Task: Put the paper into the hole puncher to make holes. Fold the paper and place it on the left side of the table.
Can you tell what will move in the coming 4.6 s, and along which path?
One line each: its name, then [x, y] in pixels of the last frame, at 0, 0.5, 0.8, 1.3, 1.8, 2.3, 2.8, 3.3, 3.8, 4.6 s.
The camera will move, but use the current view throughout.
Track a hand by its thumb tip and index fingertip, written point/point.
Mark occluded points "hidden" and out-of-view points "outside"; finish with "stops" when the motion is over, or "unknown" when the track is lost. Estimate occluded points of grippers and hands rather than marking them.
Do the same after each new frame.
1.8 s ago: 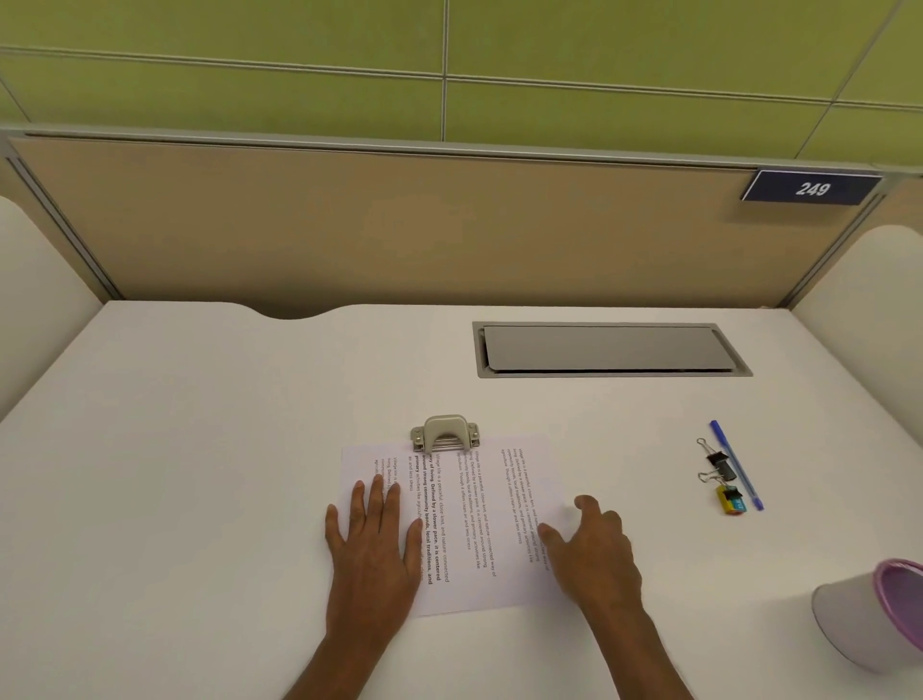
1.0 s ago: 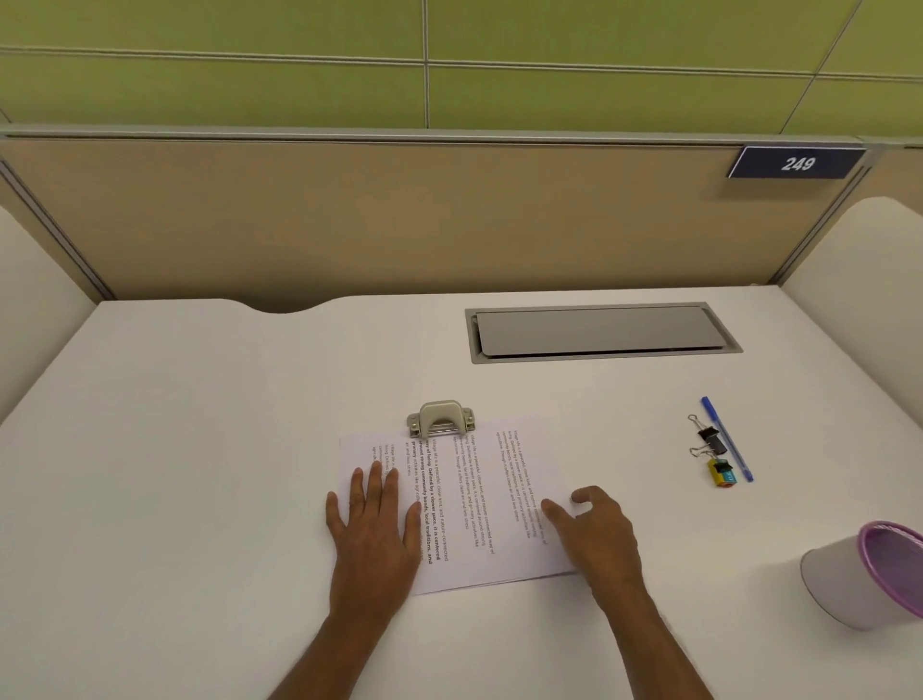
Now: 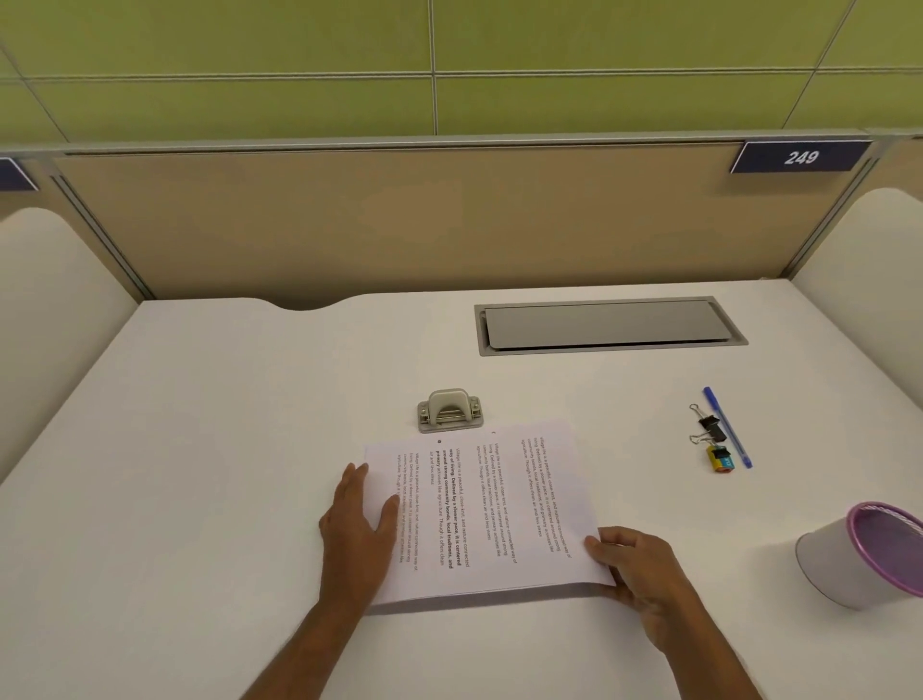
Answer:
stack of printed paper sheets: [482, 512] [482, 531] [482, 545] [488, 542] [488, 536] [485, 530] [464, 504] [470, 493] [474, 517] [470, 515]
left hand: [390, 500]/[364, 468] [377, 518]/[355, 496] [379, 544]/[373, 526] [387, 571]/[382, 555] [397, 593]/[387, 572] [355, 558]/[351, 536] [363, 538]/[375, 512] [373, 547]/[390, 522] [391, 562]/[376, 504] [374, 559]/[343, 485]
right hand: [585, 545]/[582, 541] [595, 568]/[588, 564] [604, 560]/[596, 555] [578, 561]/[579, 541] [541, 587]/[541, 559] [549, 562]/[539, 535] [545, 521]/[526, 501] [551, 519]/[536, 496] [544, 550]/[549, 510] [547, 532]/[541, 502]

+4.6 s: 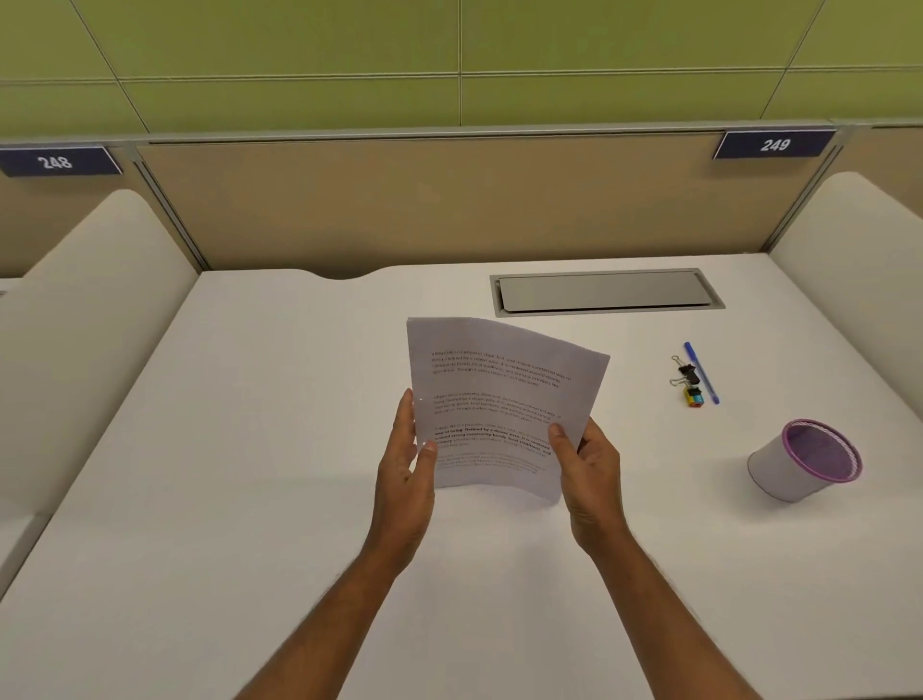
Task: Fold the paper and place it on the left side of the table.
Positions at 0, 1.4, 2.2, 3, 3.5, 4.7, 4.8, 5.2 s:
stack of printed paper sheets: [499, 411] [506, 419] [501, 398] [473, 368] [452, 364] [343, 399] [331, 401] [300, 412]
left hand: [431, 440]/[409, 389] [478, 450]/[458, 399] [442, 417]/[443, 398] [411, 404]/[413, 392] [393, 405]/[400, 392] [287, 440]/[288, 432] [276, 441]/[277, 432] [245, 447]/[247, 439]
right hand: [554, 425]/[549, 405] [575, 423]/[562, 398] [563, 409]/[554, 384] [535, 417]/[525, 407] [516, 425]/[508, 417] [401, 438]/[395, 433] [391, 439]/[387, 431] [357, 448]/[361, 428]

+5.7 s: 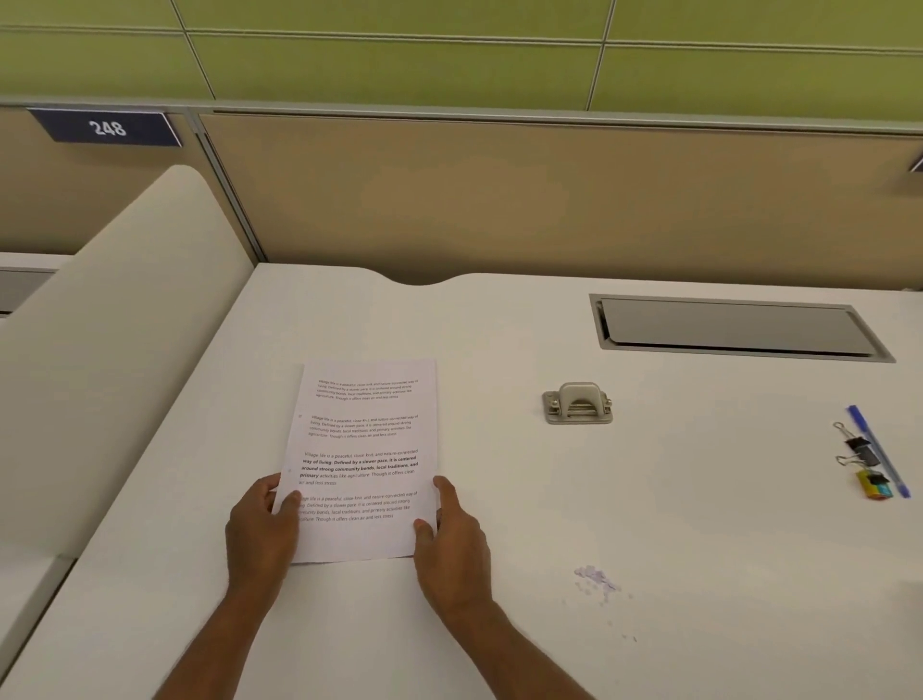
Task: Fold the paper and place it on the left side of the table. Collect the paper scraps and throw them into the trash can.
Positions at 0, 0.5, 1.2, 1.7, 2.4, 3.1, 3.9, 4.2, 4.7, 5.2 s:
left hand: [293, 496]/[287, 478] [298, 502]/[285, 473] [296, 509]/[290, 488] [385, 527]/[387, 499] [506, 609]/[505, 570] [544, 609]/[522, 555] stops
right hand: [424, 517]/[441, 472] [419, 515]/[433, 485] [420, 517]/[436, 482] [475, 560]/[484, 524] [644, 680]/[657, 630] [623, 682]/[663, 591] [593, 657]/[633, 564] [607, 595]/[645, 535] [666, 618]/[676, 581] [613, 576]/[628, 541]

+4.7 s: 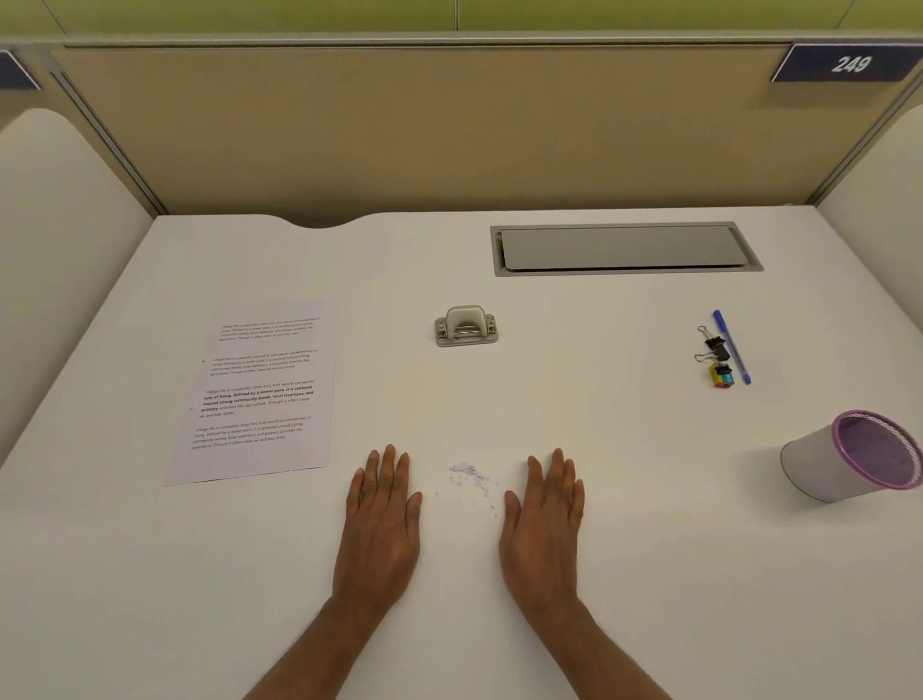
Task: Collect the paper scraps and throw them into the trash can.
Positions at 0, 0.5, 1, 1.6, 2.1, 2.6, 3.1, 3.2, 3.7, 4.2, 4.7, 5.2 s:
bunch of small paper scraps: [469, 473] [461, 470] [460, 468] [457, 471] [456, 471] [454, 472] [457, 477] [456, 477] [455, 476] [467, 470] [485, 457] [614, 438]
right hand: [521, 495]/[537, 467] [482, 468]/[499, 438] [475, 480]/[501, 450] [475, 464]/[501, 437] [426, 492]/[448, 442] [468, 505]/[454, 479] [471, 495]/[457, 476] [469, 493]/[457, 474] [457, 488]/[460, 485] [473, 473]/[465, 464] [485, 467]/[488, 453] [612, 454]/[608, 435]

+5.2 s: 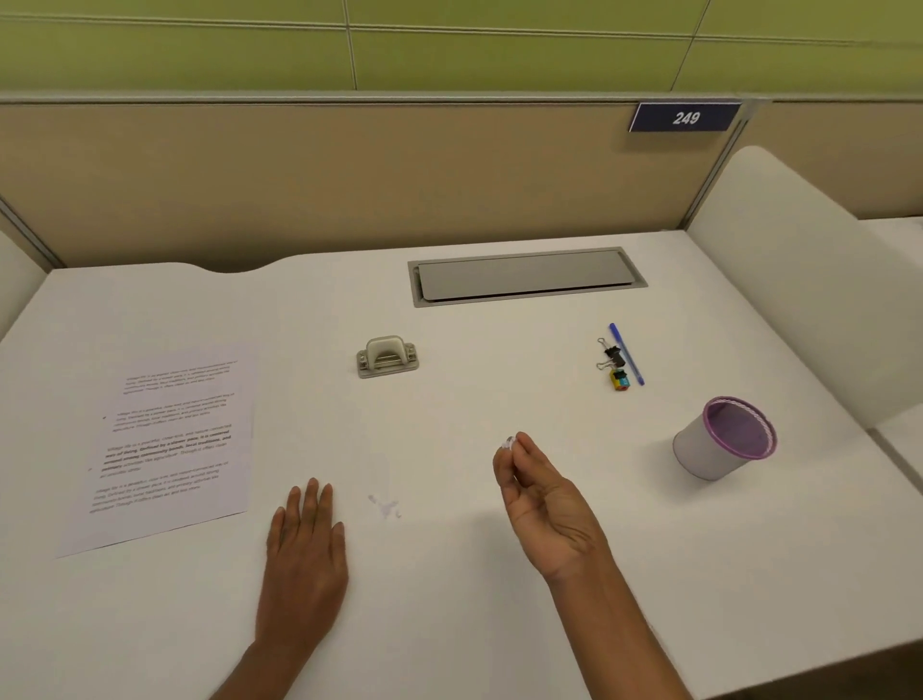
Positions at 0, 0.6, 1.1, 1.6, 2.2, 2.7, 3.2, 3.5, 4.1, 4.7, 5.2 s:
bunch of small paper scraps: [509, 442] [733, 411] [756, 408] [743, 425] hidden hidden hidden hidden hidden hidden hidden
left hand: [334, 532]/[324, 494] [337, 531]/[324, 494] [475, 489]/[467, 450] [624, 467]/[616, 427] [638, 463]/[615, 414] [565, 467]/[546, 422] [379, 515]/[357, 476] [342, 534]/[336, 494] [367, 519]/[359, 493] [372, 509]/[369, 502] [369, 509]/[367, 506]
right hand: [508, 456]/[507, 440] [741, 423]/[735, 411] [757, 413]/[767, 401] [762, 427]/[745, 416] [761, 425]/[746, 412] [712, 420]/[717, 406] [485, 493]/[480, 484] [421, 525]/[410, 504] [385, 505]/[373, 494] stops

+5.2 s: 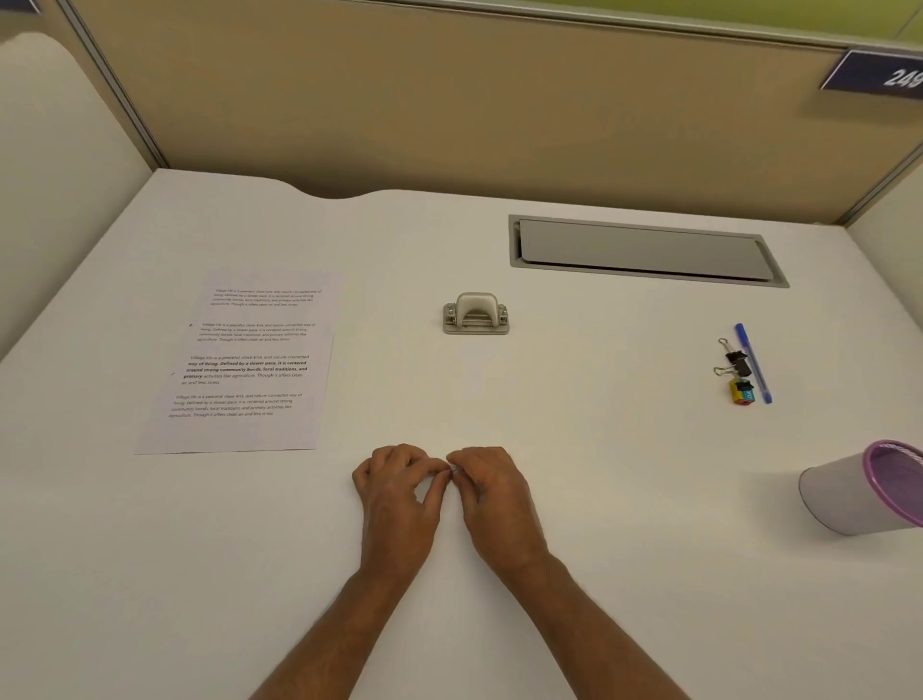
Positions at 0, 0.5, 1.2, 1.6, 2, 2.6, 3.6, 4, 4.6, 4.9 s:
bunch of small paper scraps: [451, 469] [449, 469] [465, 461] [474, 457] [554, 437] hidden hidden hidden hidden hidden
left hand: [442, 477]/[440, 473] [439, 471]/[442, 471] [436, 471]/[444, 477] [431, 459]/[440, 457] [533, 447]/[540, 434] [827, 463]/[836, 461] [918, 477]/[898, 448] [916, 480]/[914, 425] [871, 455]/[852, 391] [600, 469]/[588, 412]
right hand: [460, 471]/[449, 460] [463, 465]/[448, 432] [462, 470]/[450, 443] [481, 455]/[475, 444] [563, 444]/[569, 428] outside [888, 481]/[907, 466] [890, 488]/[914, 463] [916, 468]/outside [694, 468]/[694, 427]

